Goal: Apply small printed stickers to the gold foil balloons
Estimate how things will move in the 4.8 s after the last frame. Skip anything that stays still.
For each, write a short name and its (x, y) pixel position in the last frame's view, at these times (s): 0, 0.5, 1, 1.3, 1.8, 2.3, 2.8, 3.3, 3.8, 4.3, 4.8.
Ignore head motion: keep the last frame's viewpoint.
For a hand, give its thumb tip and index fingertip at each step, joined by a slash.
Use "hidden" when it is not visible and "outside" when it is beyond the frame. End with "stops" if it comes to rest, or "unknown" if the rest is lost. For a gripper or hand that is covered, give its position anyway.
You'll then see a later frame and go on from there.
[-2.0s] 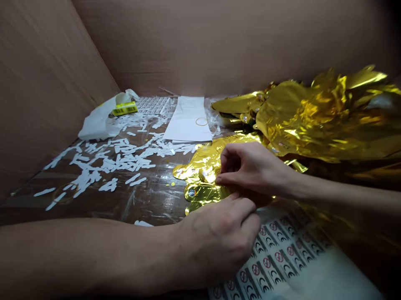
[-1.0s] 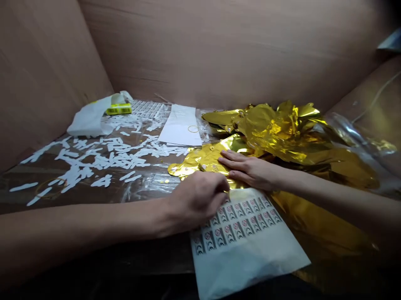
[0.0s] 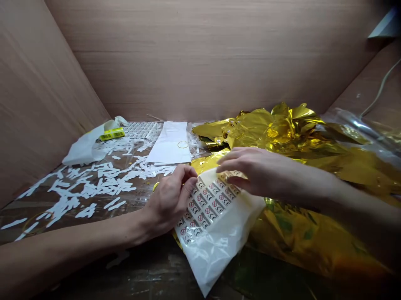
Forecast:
sheet of printed CE stickers: (214, 221) (213, 225) (210, 223) (204, 220) (207, 216) (203, 214) (201, 212) (205, 213) (204, 214) (202, 215) (200, 220)
left hand: (195, 179)/(194, 180) (206, 192)/(195, 180) (201, 185)/(201, 185) (197, 181)/(199, 188) (205, 189)/(202, 164) (207, 191)/(210, 165) (202, 185)/(212, 180) (200, 188)/(209, 187) (198, 187)/(208, 185) (199, 188)/(208, 186) (202, 189)/(209, 177)
right hand: (229, 179)/(221, 181) (209, 185)/(204, 180) (208, 182)/(207, 177) (208, 191)/(203, 176) (213, 169)/(209, 158) (206, 193)/(196, 166) (209, 178)/(207, 172) (207, 177)/(208, 175) (206, 179)/(206, 171) (209, 180)/(207, 179) (209, 180)/(208, 184)

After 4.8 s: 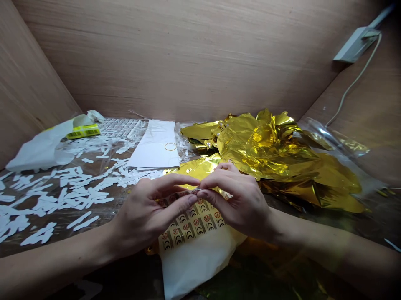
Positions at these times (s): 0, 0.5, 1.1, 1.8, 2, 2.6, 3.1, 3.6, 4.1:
sheet of printed CE stickers: (193, 240) (189, 242) (192, 246) (232, 299) hidden hidden hidden outside outside
small printed CE sticker: (195, 191) (194, 190) (195, 191) (191, 191) (179, 202) (174, 216) (174, 219) stops
left hand: (195, 201)/(202, 187) (194, 195)/(199, 198) (196, 194)/(200, 200) outside outside/(228, 297) (221, 293)/(225, 291) (221, 294)/(226, 295) (224, 296)/(227, 294) outside
right hand: (202, 191)/(201, 196) (199, 193)/(197, 192) (202, 193)/(197, 195) (192, 197)/(197, 190) (175, 209)/(181, 203) (172, 222)/(179, 217) (173, 223)/(179, 218) (176, 221)/(179, 218) (178, 222)/(180, 220)

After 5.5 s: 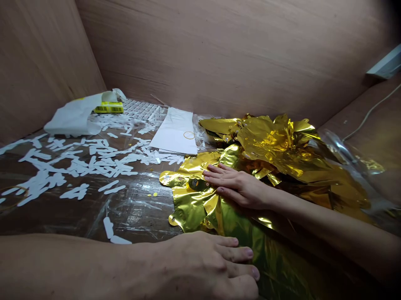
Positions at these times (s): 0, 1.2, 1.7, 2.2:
sheet of printed CE stickers: hidden outside (306, 299) (295, 278)
gold foil balloon: (266, 212) (271, 205) (268, 194) (268, 194)
left hand: outside/(239, 295) (257, 297)/(270, 298) (283, 233)/(282, 241) (295, 228)/(282, 223)
right hand: (219, 192)/(202, 180) (204, 178)/(201, 175) (241, 151)/(227, 143) (351, 191)/(331, 190)

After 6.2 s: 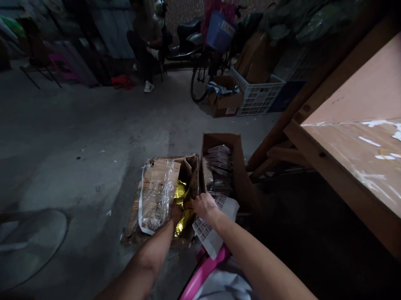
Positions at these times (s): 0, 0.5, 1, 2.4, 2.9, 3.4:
gold foil balloon: (182, 208) (183, 201) (185, 197) (187, 196) (187, 199) (184, 204)

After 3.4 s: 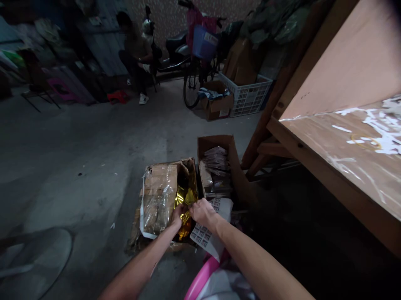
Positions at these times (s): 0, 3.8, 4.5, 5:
sheet of printed CE stickers: (211, 227) (210, 237) (215, 232) (232, 266)
gold foil balloon: (185, 208) (184, 199) (184, 203) (185, 210)
right hand: (193, 218)/(193, 211) (190, 225)/(190, 217) (193, 226)/(194, 218) (210, 212)/(206, 204)

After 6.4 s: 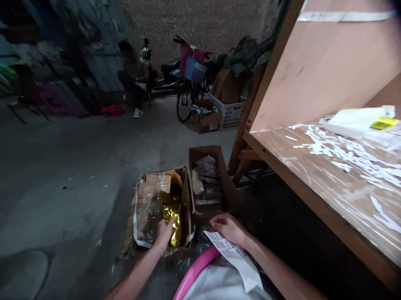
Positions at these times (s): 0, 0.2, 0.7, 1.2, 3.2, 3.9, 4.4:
sheet of printed CE stickers: (235, 257) (235, 260) outside hidden hidden hidden hidden
gold foil balloon: (172, 217) (166, 214) (218, 104) hidden hidden hidden hidden
left hand: (173, 215)/(171, 215) (160, 199)/(160, 201) (204, 75)/(194, 68) unknown
right hand: (212, 223)/(210, 226) (212, 222)/(208, 222) (293, 249)/(265, 224) unknown

